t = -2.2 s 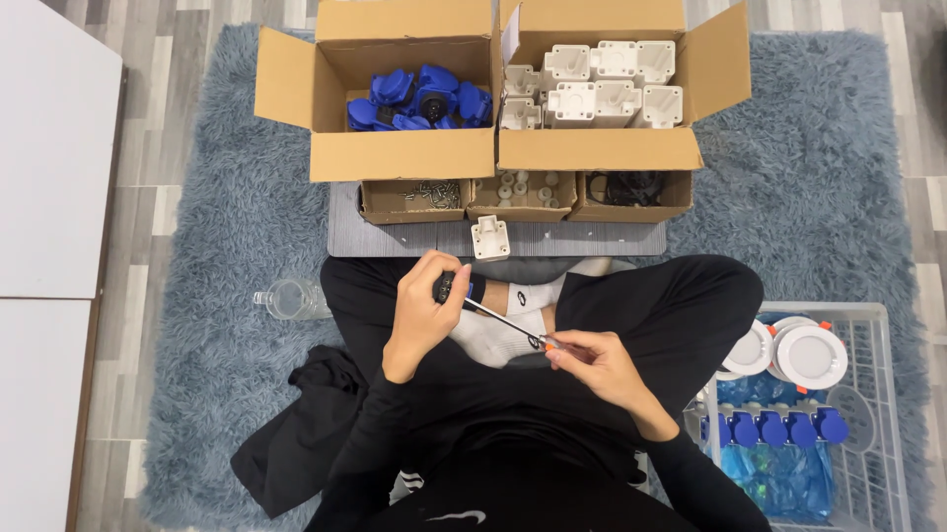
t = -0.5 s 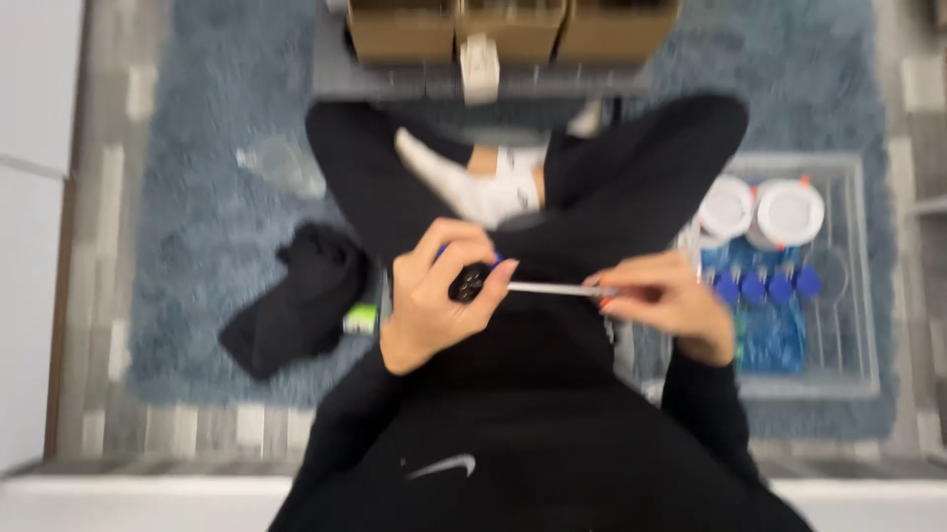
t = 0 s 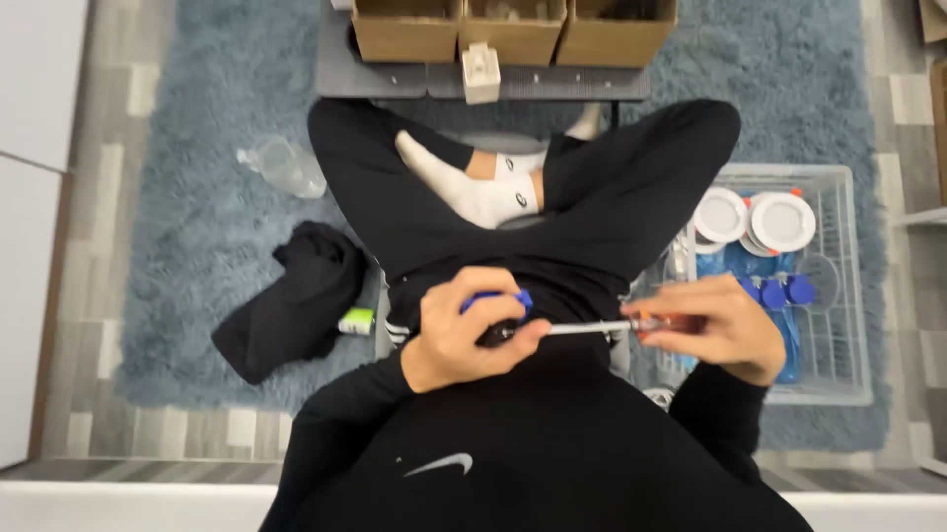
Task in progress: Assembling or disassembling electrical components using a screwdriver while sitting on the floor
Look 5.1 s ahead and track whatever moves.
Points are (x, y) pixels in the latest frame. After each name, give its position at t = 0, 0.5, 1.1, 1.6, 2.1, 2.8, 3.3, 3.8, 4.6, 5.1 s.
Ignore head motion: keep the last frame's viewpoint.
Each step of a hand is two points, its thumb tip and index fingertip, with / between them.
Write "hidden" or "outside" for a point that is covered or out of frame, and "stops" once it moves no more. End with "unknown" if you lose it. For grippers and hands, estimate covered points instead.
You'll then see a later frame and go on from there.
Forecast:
orange-handled screwdriver: (616, 325) (629, 340) (627, 319) (616, 301) (616, 301) (614, 300) (612, 306) (600, 305) (530, 240) (518, 257)
blue and black lidded socket: (497, 316) (510, 331) (516, 304) (504, 290) (497, 285) (495, 281) (498, 284) (494, 282) (572, 366) (558, 367)
left hand: (544, 315)/(519, 306) (551, 337)/(530, 327) (550, 305)/(532, 291) (539, 283)/(517, 273) (530, 274)/(507, 264) (526, 274)/(506, 260) (524, 273)/(513, 263) (505, 259)/(506, 264) (589, 402)/(598, 379) (587, 384)/(581, 357)
right hand: (648, 345)/(632, 315) (657, 359)/(638, 330) (658, 342)/(644, 317) (649, 326)/(640, 293) (649, 327)/(638, 294) (647, 323)/(644, 289) (644, 335)/(633, 298) (631, 324)/(618, 304) (554, 259)/(551, 243) (542, 266)/(537, 251)

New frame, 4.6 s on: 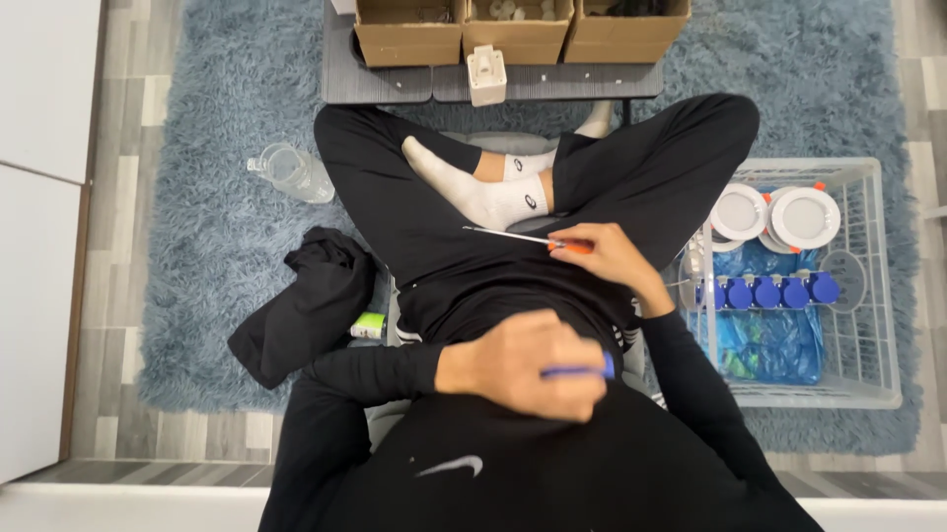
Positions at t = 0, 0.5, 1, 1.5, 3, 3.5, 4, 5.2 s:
orange-handled screwdriver: (531, 239) (520, 257) stops
blue and black lidded socket: (574, 371) (560, 371) (563, 314) (538, 274) (552, 286) (562, 282) (563, 284) (570, 284)
left hand: (592, 408)/(600, 385) (590, 389)/(583, 362) (552, 293)/(574, 292) (508, 239)/(546, 244) (524, 264)/(554, 256) (551, 279)/(569, 247) stops
right hand: (557, 257)/(554, 241) (544, 264)/(540, 249) (601, 329)/(591, 261) (527, 296)/(537, 238) (543, 310)/(555, 254) (551, 311)/(566, 244) (571, 289)/(581, 265) (571, 312)/(576, 276)

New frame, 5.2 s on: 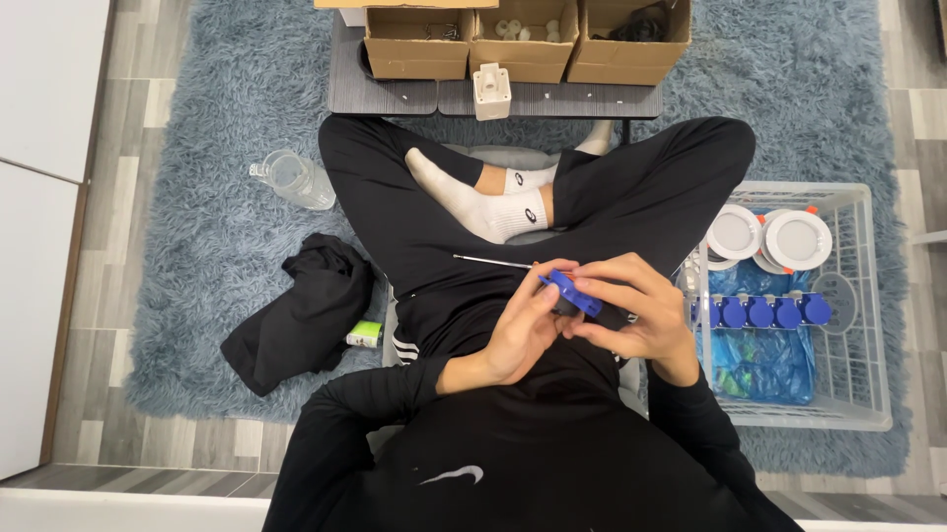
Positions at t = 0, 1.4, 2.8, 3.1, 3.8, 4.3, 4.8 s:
blue and black lidded socket: (570, 296) (571, 303) (570, 308) (572, 308) (575, 316) stops
left hand: (550, 286)/(571, 261) (555, 295)/(578, 263) (555, 303)/(568, 265) (560, 307)/(569, 264) (559, 308)/(576, 267) (557, 309)/(594, 296) (573, 324)/(592, 282)
right hand: (571, 323)/(576, 287) (568, 331)/(577, 290) (560, 342)/(569, 285) (562, 343)/(572, 277) (562, 337)/(575, 292) (562, 347)/(571, 297) (569, 339)/(572, 299)

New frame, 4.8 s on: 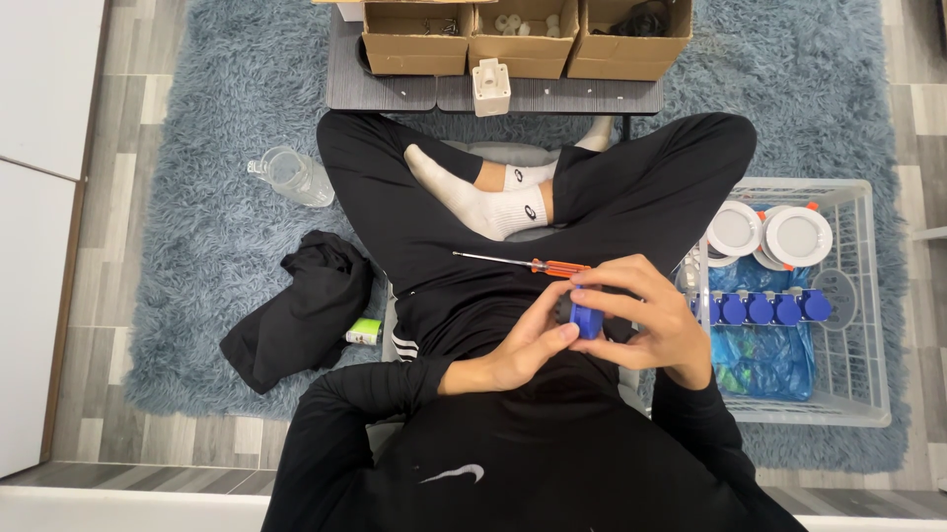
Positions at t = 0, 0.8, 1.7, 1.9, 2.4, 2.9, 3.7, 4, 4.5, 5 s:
blue and black lidded socket: (583, 315) (591, 334) (591, 340) (593, 343) (596, 345) (598, 351) (596, 348) stops
left hand: (576, 322)/(595, 280) (575, 340)/(597, 300) (593, 365)/(606, 313) (592, 362)/(608, 312) (586, 343)/(608, 309) (581, 345)/(602, 301) (586, 345)/(605, 300) (589, 353)/(604, 306) (589, 362)/(598, 299) (586, 364)/(597, 299)
right hand: (572, 338)/(575, 298) (596, 356)/(602, 328) (581, 368)/(579, 331) (582, 368)/(582, 336) (580, 369)/(584, 335) (584, 379)/(590, 344) (582, 374)/(585, 339) (583, 383)/(583, 337) (584, 382)/(578, 329) (582, 377)/(582, 340)

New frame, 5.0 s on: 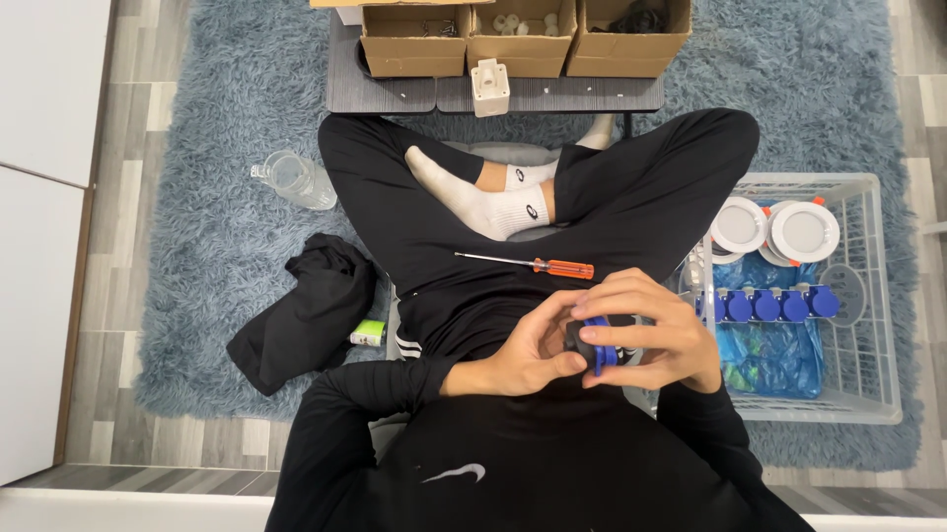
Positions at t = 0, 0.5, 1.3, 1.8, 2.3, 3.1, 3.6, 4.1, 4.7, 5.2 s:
blue and black lidded socket: (592, 343) (591, 340) (594, 340) (592, 336) (591, 339) (586, 333) (593, 339) (603, 354) (524, 188) (496, 76)
left hand: (586, 363)/(596, 298) (589, 359)/(598, 297) (584, 352)/(599, 291) (584, 350)/(594, 290) (588, 362)/(600, 293) (584, 344)/(596, 279) (572, 326)/(600, 308) (577, 329)/(607, 346) (529, 192)/(535, 154) (504, 98)/(513, 49)
right hand: (581, 376)/(580, 340) (588, 379)/(580, 335) (579, 368)/(575, 344) (583, 378)/(572, 328) (579, 372)/(567, 332) (575, 356)/(567, 328) (592, 369)/(579, 319) (648, 398)/(604, 320) (520, 373)/(522, 365) (536, 348)/(526, 330)

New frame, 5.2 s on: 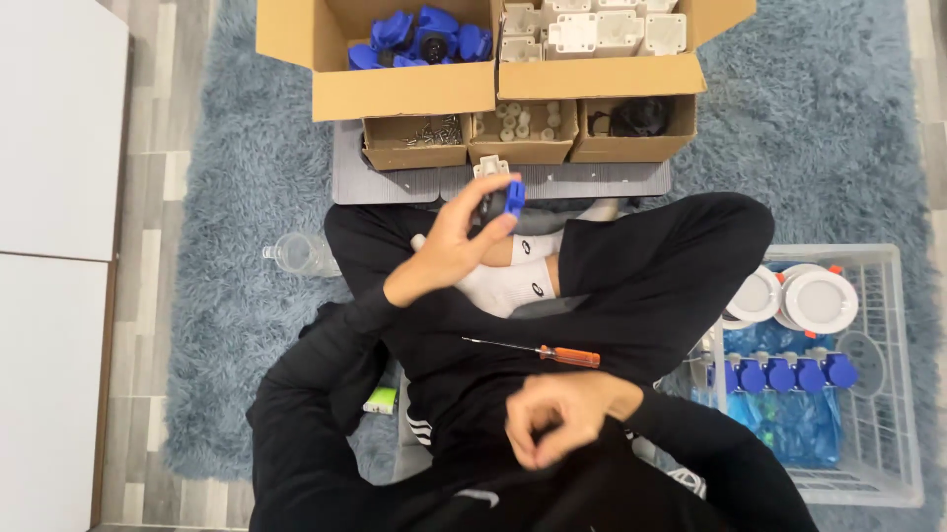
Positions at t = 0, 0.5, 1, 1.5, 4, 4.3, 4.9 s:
blue and black lidded socket: (502, 202) (480, 71) (410, 24) hidden hidden hidden hidden
left hand: (509, 223)/(517, 177) (493, 93)/(490, 47) (429, 38)/outside (456, 7)/outside unknown
right hand: (543, 465)/(534, 449) (478, 403)/(473, 396) (458, 357)/(455, 351) (427, 284)/(422, 285) (588, 235)/(580, 264) (591, 230)/(584, 252) (541, 218)/(548, 192)

